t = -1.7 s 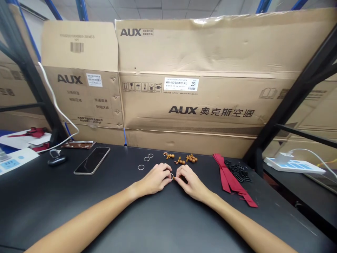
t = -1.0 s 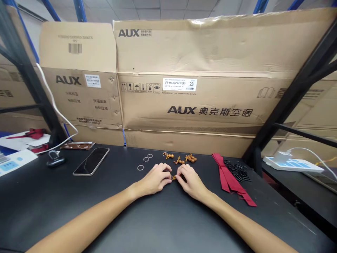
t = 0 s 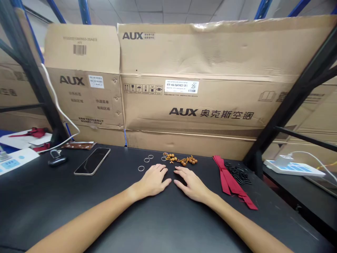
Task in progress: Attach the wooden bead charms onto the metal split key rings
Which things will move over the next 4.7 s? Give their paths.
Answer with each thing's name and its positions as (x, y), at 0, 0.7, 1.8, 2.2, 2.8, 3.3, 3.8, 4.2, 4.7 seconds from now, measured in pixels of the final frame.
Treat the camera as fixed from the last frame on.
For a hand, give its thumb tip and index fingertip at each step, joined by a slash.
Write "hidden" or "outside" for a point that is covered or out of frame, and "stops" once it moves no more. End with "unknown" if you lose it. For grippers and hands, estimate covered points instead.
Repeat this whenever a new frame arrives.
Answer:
wooden bead charm: (183, 162) (183, 162) (183, 162) (184, 160) (184, 170) (183, 174) (181, 175) (178, 176) (177, 179)
metal split key ring: (147, 160) (147, 160) (147, 160) (147, 160) (166, 168) (169, 174) (168, 174) (168, 174) (172, 175)
left hand: (171, 180)/(169, 171) (170, 182)/(171, 171) (170, 179)/(169, 171) (166, 172)/(158, 162) (164, 172)/(165, 169) (167, 174)/(168, 176) (167, 175)/(167, 177) (167, 173)/(167, 178) (171, 174)/(171, 179)
right hand: (176, 182)/(173, 172) (174, 183)/(173, 169) (175, 182)/(174, 170) (180, 172)/(181, 161) (182, 171)/(182, 169) (185, 176)/(181, 175) (180, 174)/(181, 177) (179, 174)/(179, 180) (177, 178)/(177, 181)

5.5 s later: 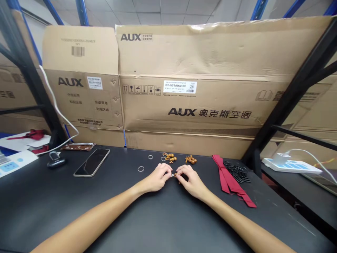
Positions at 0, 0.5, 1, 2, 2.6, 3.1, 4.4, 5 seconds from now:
wooden bead charm: (177, 178) (176, 178) (176, 178) (176, 178) (175, 179) (173, 167) (172, 161) (172, 161)
metal split key ring: (173, 175) (173, 176) (173, 177) (173, 178) (173, 179) (170, 173) (166, 164) (166, 164)
left hand: (171, 173)/(171, 179) (174, 178)/(172, 182) (174, 180)/(172, 183) (173, 181)/(173, 184) (174, 184)/(172, 184) (171, 181)/(168, 179) (167, 175)/(166, 168) (167, 174)/(166, 168)
right hand: (177, 174)/(179, 179) (176, 176)/(178, 181) (177, 178)/(177, 181) (177, 177)/(178, 181) (177, 177)/(177, 180) (176, 180)/(174, 176) (174, 181)/(173, 169) (174, 180)/(173, 169)

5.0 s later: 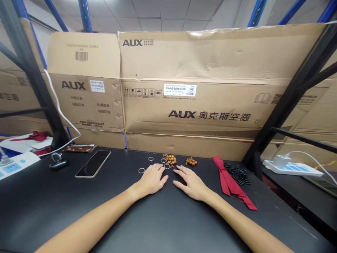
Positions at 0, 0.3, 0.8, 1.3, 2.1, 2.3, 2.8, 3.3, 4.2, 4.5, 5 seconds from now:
wooden bead charm: (190, 162) (190, 162) (188, 161) (185, 167) (181, 171) (180, 172) (178, 176) (178, 178) stops
metal split key ring: (141, 171) (141, 171) (141, 171) (141, 171) (162, 173) (167, 174) (171, 178) (171, 179) stops
left hand: (167, 176)/(167, 170) (167, 176)/(167, 170) (167, 176)/(166, 170) (168, 178)/(167, 171) (164, 175)/(163, 175) (167, 176)/(169, 177) (169, 177)/(169, 181) (171, 181)/(169, 181) (166, 181)/(167, 178) (172, 182)/(170, 178) (173, 183)/(171, 179)

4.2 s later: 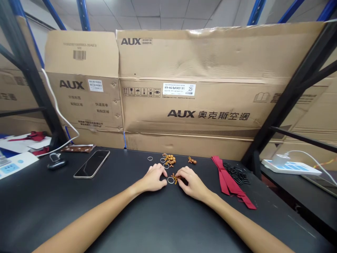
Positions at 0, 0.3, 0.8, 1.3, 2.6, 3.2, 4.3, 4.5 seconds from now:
left hand: (165, 181)/(166, 178) (171, 181)/(169, 177) (172, 183)/(170, 178) (166, 176)/(166, 178) (170, 175)/(169, 181) (170, 176)/(170, 181) stops

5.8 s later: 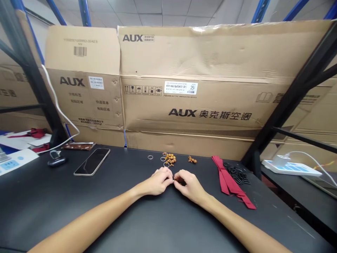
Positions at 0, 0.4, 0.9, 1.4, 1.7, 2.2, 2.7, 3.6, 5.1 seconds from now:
wooden bead charm: (179, 179) (178, 179) (177, 180) (176, 181) (177, 178) (176, 179) (176, 179) (175, 172) (171, 163)
metal split key ring: (172, 179) (171, 179) (170, 179) (170, 179) (171, 179) (170, 180) (170, 180) hidden (165, 160)
left hand: (173, 179)/(171, 184) (170, 180)/(169, 183) (170, 179)/(168, 182) (172, 182)/(169, 182) (171, 181)/(169, 183) (171, 182)/(169, 182) (172, 183)/(169, 183) (173, 183)/(172, 182) (173, 192)/(171, 170)

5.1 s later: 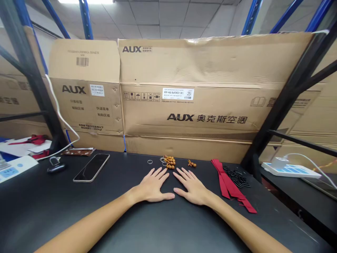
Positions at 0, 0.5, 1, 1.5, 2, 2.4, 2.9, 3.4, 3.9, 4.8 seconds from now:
wooden bead charm: (192, 164) (192, 164) (190, 163) (184, 172) (175, 180) (175, 181) (175, 181) (176, 181) (175, 182) (175, 184)
metal split key ring: (150, 162) (150, 162) (150, 162) (163, 172) (172, 185) (168, 183) (168, 182) (167, 181) (170, 181) (170, 181)
left hand: (173, 197)/(171, 174) (171, 190)/(169, 171) (165, 177)/(160, 166) (163, 178)/(165, 177) (168, 183)/(174, 181) (169, 185)/(170, 186) (168, 182)/(168, 186) (168, 181)/(167, 186) (168, 179)/(167, 186) (171, 179)/(168, 186)

